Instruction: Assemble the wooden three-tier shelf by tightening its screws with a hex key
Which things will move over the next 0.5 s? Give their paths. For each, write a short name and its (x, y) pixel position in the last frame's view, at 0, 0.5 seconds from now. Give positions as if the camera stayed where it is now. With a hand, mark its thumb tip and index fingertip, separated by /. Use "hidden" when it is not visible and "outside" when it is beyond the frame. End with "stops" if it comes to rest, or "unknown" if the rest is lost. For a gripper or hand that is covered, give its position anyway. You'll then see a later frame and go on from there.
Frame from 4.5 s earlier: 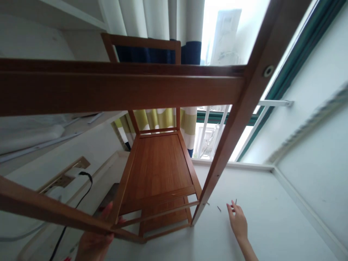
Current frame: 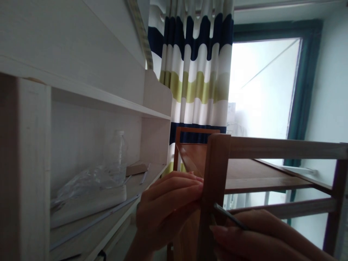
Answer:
metal hex key: (229, 217) (234, 198)
left hand: (201, 211)/(208, 192) (197, 210)/(197, 199)
right hand: (218, 253)/(213, 238) (219, 233)/(217, 228)

